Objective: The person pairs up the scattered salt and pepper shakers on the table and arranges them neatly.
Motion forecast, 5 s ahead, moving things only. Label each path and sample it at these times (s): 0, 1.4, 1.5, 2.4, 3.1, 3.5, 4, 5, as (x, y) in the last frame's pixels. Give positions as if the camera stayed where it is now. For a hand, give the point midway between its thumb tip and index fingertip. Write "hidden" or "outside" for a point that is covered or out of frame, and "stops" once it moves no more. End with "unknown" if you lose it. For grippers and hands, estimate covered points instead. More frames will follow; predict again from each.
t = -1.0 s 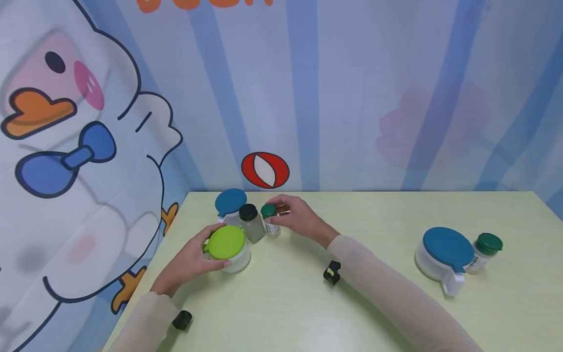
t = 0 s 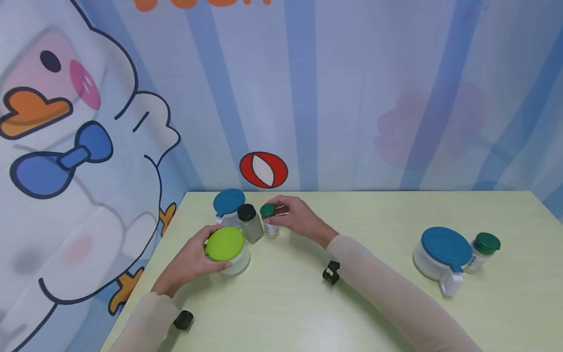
white seasoning pot with lime green lid: (228, 250) (241, 249) (243, 250) (266, 247) (292, 244) (308, 243) (325, 246) (352, 248)
small shaker with dark green cap: (270, 220) (292, 227) (296, 229) (334, 241) (360, 247) (372, 248) (386, 246) (396, 248)
left hand: (232, 239) (245, 238) (247, 238) (269, 237) (293, 234) (308, 233) (325, 236) (349, 237)
right hand: (265, 211) (287, 217) (290, 218) (326, 227) (352, 233) (363, 233) (376, 232) (386, 234)

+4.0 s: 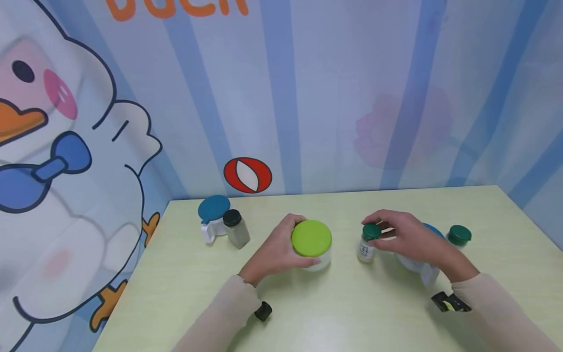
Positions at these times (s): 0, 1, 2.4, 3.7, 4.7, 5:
white seasoning pot with lime green lid: (311, 245) (337, 246) (349, 245) (352, 249) stops
small shaker with dark green cap: (369, 242) (378, 243) stops
left hand: (310, 236) (334, 236) (341, 232) stops
right hand: (359, 229) (368, 231) stops

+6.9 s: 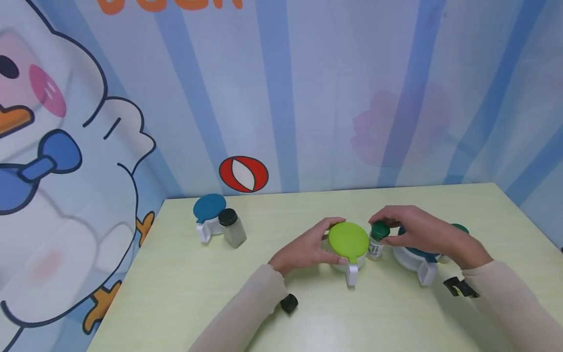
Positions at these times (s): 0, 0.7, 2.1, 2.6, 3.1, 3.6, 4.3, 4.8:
left hand: (341, 234) (341, 232) (329, 230) (308, 225) (293, 223) (282, 220) (269, 215) (254, 210)
right hand: (366, 230) (367, 229) (363, 225) (342, 221) (324, 216) (310, 217) (297, 217) (288, 218)

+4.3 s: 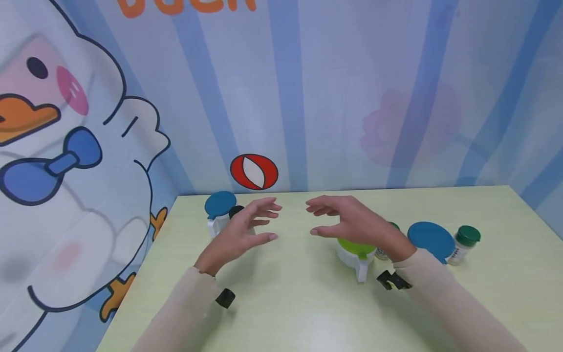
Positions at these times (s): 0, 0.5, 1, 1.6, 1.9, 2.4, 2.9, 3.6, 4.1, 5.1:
grey shaker with black cap: (237, 212) (237, 212) (237, 212) (237, 212) (237, 212) (237, 212) (237, 212) (237, 212) (237, 212) (243, 222)
left hand: (278, 213) (264, 208) (249, 204) (233, 202) (228, 200) (221, 200) (220, 200) (219, 198) (222, 198) (224, 201)
right hand: (306, 215) (296, 216) (289, 216) (281, 214) (276, 214) (270, 213) (263, 213) (254, 211) (248, 210) (240, 212)

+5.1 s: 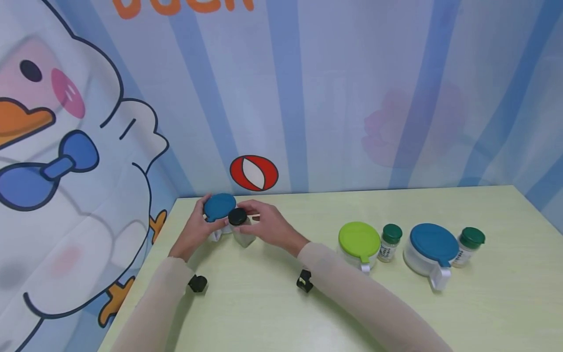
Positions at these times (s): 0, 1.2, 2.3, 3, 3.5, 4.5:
grey shaker with black cap: (241, 227) (242, 228) (243, 228) (243, 228) (247, 227) (267, 227)
right hand: (239, 214) (238, 216) (239, 217) (238, 216) (243, 215) (262, 214)

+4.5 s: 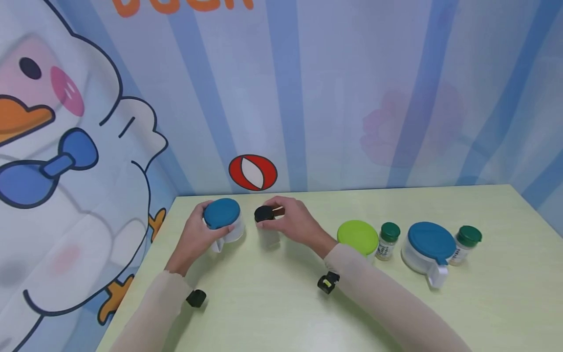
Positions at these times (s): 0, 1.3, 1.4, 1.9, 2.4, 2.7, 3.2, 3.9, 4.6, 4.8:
white seasoning pot with blue lid: (224, 220) (252, 230) (255, 232) (266, 238) (272, 243) (275, 245) (280, 248) stops
grey shaker with black cap: (267, 226) (296, 233) (299, 234) (307, 240) (310, 242) stops
left hand: (227, 209) (254, 218) (257, 220) (266, 227) (273, 231) (275, 233) (280, 236) stops
right hand: (261, 213) (290, 219) (292, 220) (299, 225) (303, 230) stops

